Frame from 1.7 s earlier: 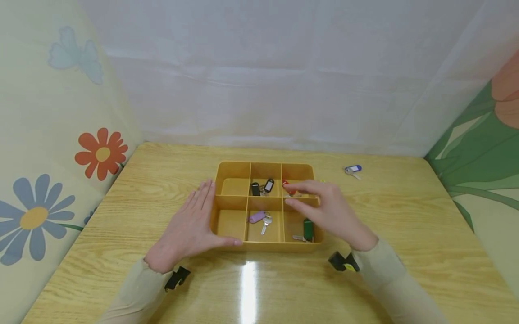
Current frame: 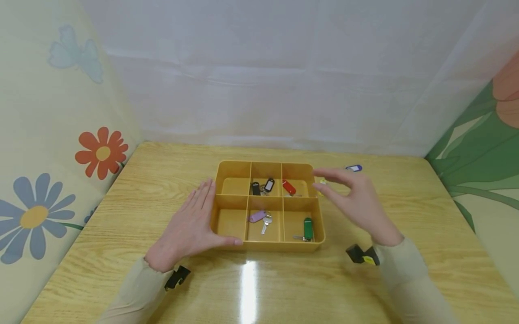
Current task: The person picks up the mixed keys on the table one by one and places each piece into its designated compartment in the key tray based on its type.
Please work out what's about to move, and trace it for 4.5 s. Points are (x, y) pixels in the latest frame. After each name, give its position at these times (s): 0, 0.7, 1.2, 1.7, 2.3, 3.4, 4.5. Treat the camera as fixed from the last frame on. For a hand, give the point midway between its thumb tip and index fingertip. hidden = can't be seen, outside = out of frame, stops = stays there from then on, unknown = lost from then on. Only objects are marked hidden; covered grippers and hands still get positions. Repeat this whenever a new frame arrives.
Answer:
right hand: (305, 180) (322, 168) (325, 163) (321, 160) (316, 169) (313, 181) (313, 191)

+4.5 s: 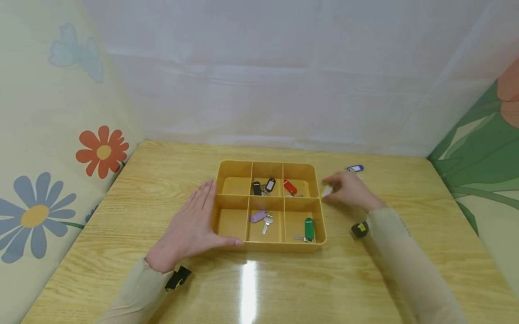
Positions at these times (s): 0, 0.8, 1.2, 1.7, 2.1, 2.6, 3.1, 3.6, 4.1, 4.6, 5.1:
key with yellow tag: (327, 191) (328, 194) (328, 191) (331, 190) (332, 189) (333, 187) (334, 185) (335, 184) (336, 182) (336, 179) (337, 176)
right hand: (314, 191) (319, 192) (320, 190) (323, 188) (325, 186) (327, 184) (328, 183) (328, 182) (329, 180) (330, 178) (331, 176)

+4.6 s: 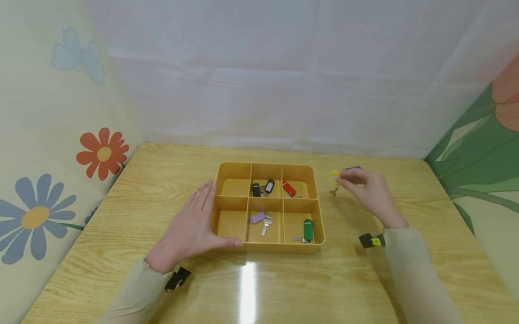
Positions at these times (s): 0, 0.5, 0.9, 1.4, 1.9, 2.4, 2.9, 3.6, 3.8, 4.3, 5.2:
key with yellow tag: (334, 180) (335, 177) (334, 177) (334, 174) (333, 173) (330, 174) (318, 179) (306, 179) (302, 177) (296, 169) (271, 152)
right hand: (329, 179) (330, 177) (329, 175) (328, 172) (328, 172) (325, 174) (314, 178) (300, 179) (297, 176) (290, 168) (265, 152)

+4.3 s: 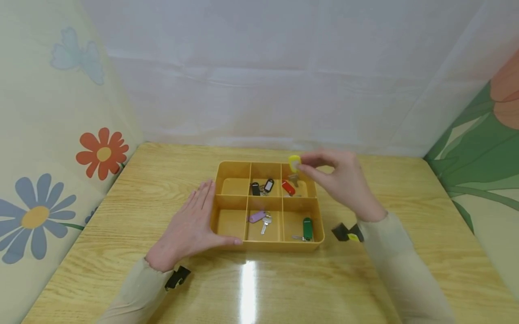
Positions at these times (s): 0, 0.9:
key with yellow tag: (294, 167) (270, 151)
right hand: (289, 166) (264, 151)

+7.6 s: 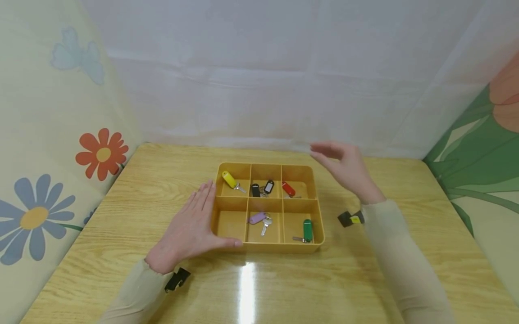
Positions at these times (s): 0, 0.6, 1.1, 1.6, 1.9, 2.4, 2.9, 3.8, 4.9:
right hand: (302, 150) (310, 157) (315, 165) (319, 170) (324, 173) (334, 178) (341, 181) (354, 174) (352, 157)

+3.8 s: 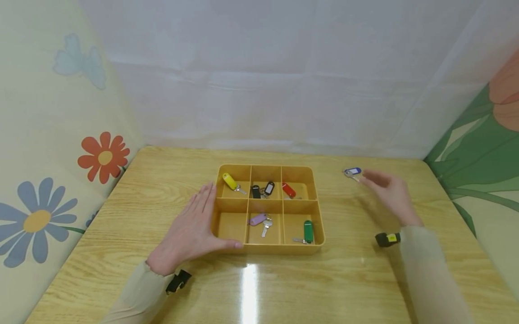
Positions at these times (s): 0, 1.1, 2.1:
right hand: (355, 174) (352, 158) (349, 151)

